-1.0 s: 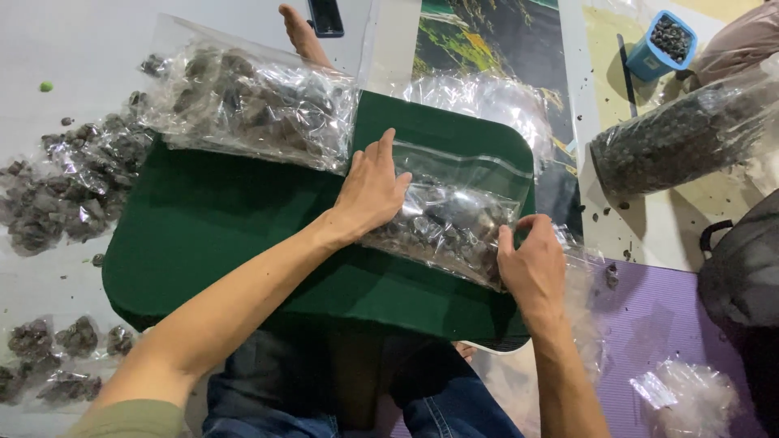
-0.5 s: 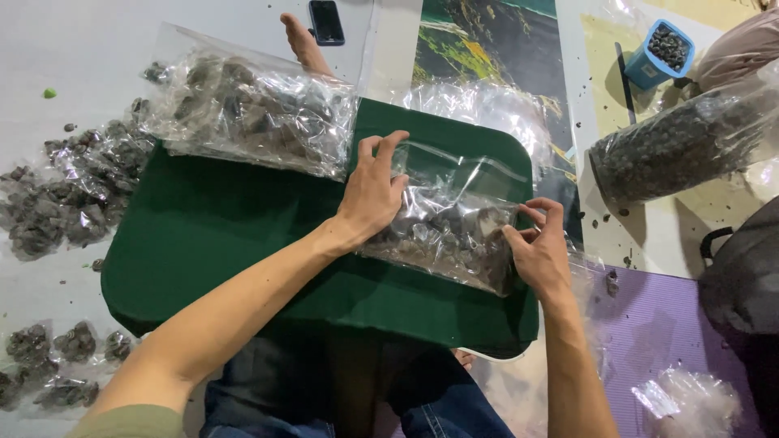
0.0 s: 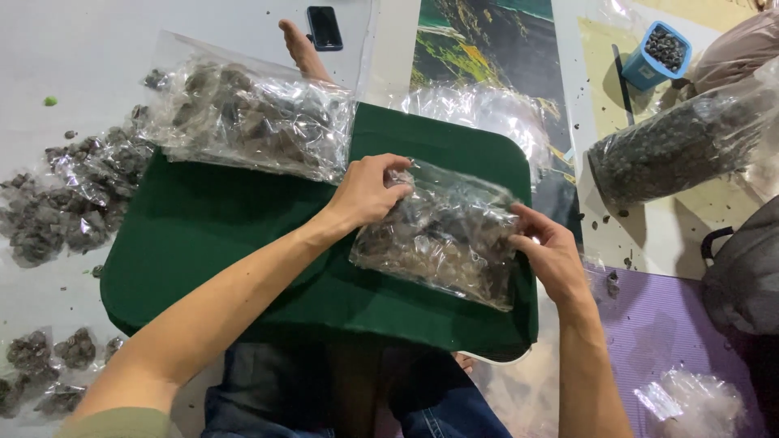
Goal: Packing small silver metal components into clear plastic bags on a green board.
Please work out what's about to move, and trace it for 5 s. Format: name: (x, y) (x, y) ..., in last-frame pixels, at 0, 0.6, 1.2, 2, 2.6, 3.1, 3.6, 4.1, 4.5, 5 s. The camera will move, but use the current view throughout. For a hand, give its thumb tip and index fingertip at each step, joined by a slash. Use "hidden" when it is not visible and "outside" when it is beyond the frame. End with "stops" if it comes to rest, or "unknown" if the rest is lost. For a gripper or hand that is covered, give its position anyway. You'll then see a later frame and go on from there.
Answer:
clear plastic bag of metal components: (438, 236) (436, 264) (445, 280) (447, 267) (440, 268) (436, 265) (442, 259) (444, 258) (445, 262) (449, 276)
left hand: (407, 189)/(408, 162) (407, 213)/(404, 198) (398, 232)/(387, 236) (387, 229)/(387, 230) (381, 225)/(361, 225) (388, 219)/(390, 210) (450, 247)/(442, 222) (451, 247)/(444, 222) (441, 236)/(437, 210) (405, 231)/(393, 222)
right hand: (511, 241)/(515, 208) (509, 264)/(510, 250) (531, 258)/(520, 262) (529, 229)/(524, 236) (493, 238)/(527, 235) (431, 259)/(452, 228) (444, 259)/(454, 223) (446, 258)/(457, 222) (453, 254)/(460, 227) (487, 261)/(500, 231)

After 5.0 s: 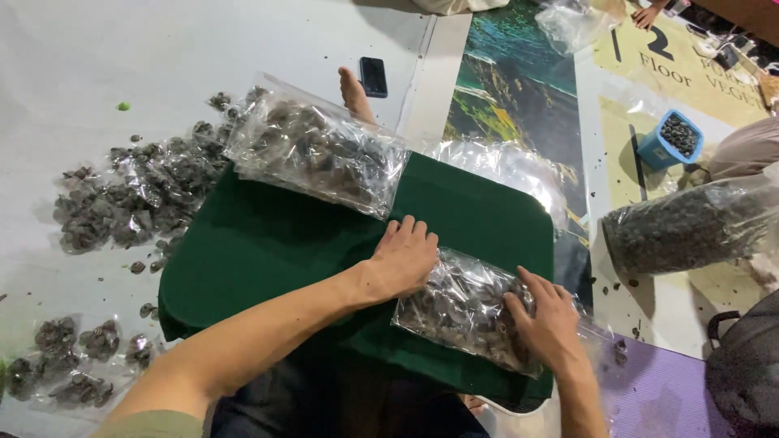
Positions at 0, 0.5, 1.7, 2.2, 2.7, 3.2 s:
clear plastic bag of metal components: (470, 309) (471, 305) (475, 310) (432, 320) (361, 157) (349, 150)
left hand: (432, 260)/(422, 250) (441, 246)/(425, 244) (429, 261)/(430, 265) (368, 268)/(381, 268) (307, 85)/(306, 103) (300, 90)/(286, 77)
right hand: (509, 299)/(522, 271) (509, 296)/(526, 285) (540, 289)/(530, 301) (509, 283)/(512, 302) (441, 119)/(460, 135) (414, 119)/(443, 134)

